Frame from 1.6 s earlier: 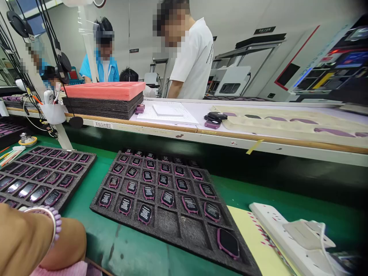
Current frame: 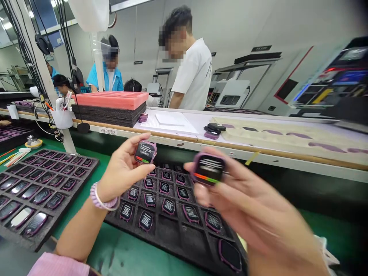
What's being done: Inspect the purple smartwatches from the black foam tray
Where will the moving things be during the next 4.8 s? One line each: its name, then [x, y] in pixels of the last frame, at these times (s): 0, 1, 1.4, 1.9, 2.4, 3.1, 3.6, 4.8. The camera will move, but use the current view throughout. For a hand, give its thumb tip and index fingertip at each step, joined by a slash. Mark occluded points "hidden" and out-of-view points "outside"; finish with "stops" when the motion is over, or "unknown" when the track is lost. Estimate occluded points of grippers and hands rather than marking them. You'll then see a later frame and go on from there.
purple smartwatch: [145, 152] [166, 162] [165, 160] [162, 158] [151, 150] [147, 147] [155, 151] hidden
purple smartwatch: [209, 169] [183, 166] [181, 165] [179, 162] [201, 155] [199, 156] [193, 158] hidden
left hand: [156, 167]/[145, 135] [168, 163]/[167, 151] [164, 161]/[167, 149] [162, 161]/[163, 146] [156, 158]/[153, 138] [155, 154]/[148, 134] [162, 160]/[157, 140] unknown
right hand: [202, 177]/[192, 151] [177, 166]/[177, 156] [177, 170]/[176, 156] [177, 167]/[177, 151] [197, 162]/[203, 146] [196, 162]/[199, 146] [192, 161]/[192, 148] unknown

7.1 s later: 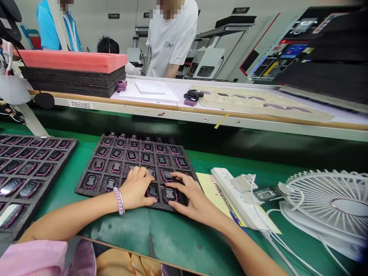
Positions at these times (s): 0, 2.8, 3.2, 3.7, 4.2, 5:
left hand: [155, 202]/[153, 181] [35, 109]/[36, 105] [51, 121]/[60, 119] [54, 121]/[57, 120] unknown
right hand: [171, 199]/[166, 184] [194, 119]/[186, 103] [195, 118]/[188, 105] stops

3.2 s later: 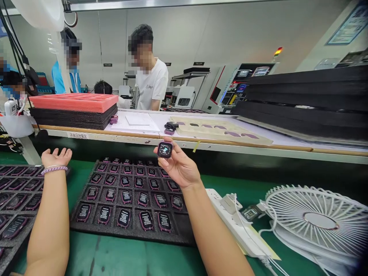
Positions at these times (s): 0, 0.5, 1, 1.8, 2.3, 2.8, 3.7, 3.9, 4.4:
purple smartwatch: [165, 150] [166, 150] [166, 150] [166, 150] [166, 150] [164, 151] [157, 153] stops
right hand: [170, 150]/[165, 139] [169, 149]/[165, 140] [170, 150]/[166, 139] [169, 150]/[166, 140] [170, 151]/[166, 141] [167, 150]/[164, 140] [156, 158]/[154, 145] [156, 159]/[154, 145] [155, 155]/[154, 146]

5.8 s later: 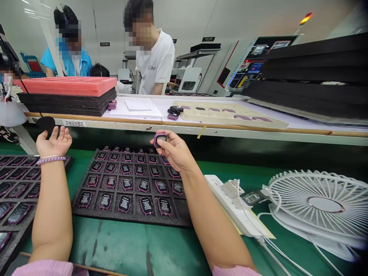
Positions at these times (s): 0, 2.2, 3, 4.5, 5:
left hand: [45, 131]/[56, 127] [36, 133]/[50, 128] [57, 129]/[46, 121] [45, 124]/[47, 118] [36, 122]/[42, 114]

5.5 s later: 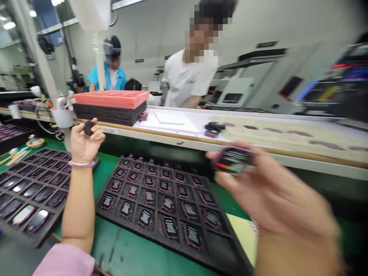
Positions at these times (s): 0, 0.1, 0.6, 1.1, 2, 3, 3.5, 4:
purple smartwatch: hidden [205, 158] [196, 160] [202, 161] [194, 124] [185, 113] stops
black round charging puck on a cable: [89, 127] [88, 127] [90, 126] [88, 125] [81, 132] [80, 131] [94, 127] [83, 131]
left hand: [85, 122]/[95, 119] [83, 122]/[94, 119] [83, 119]/[95, 120] [81, 119]/[94, 119] [81, 129]/[77, 129] [75, 131]/[76, 129] stops

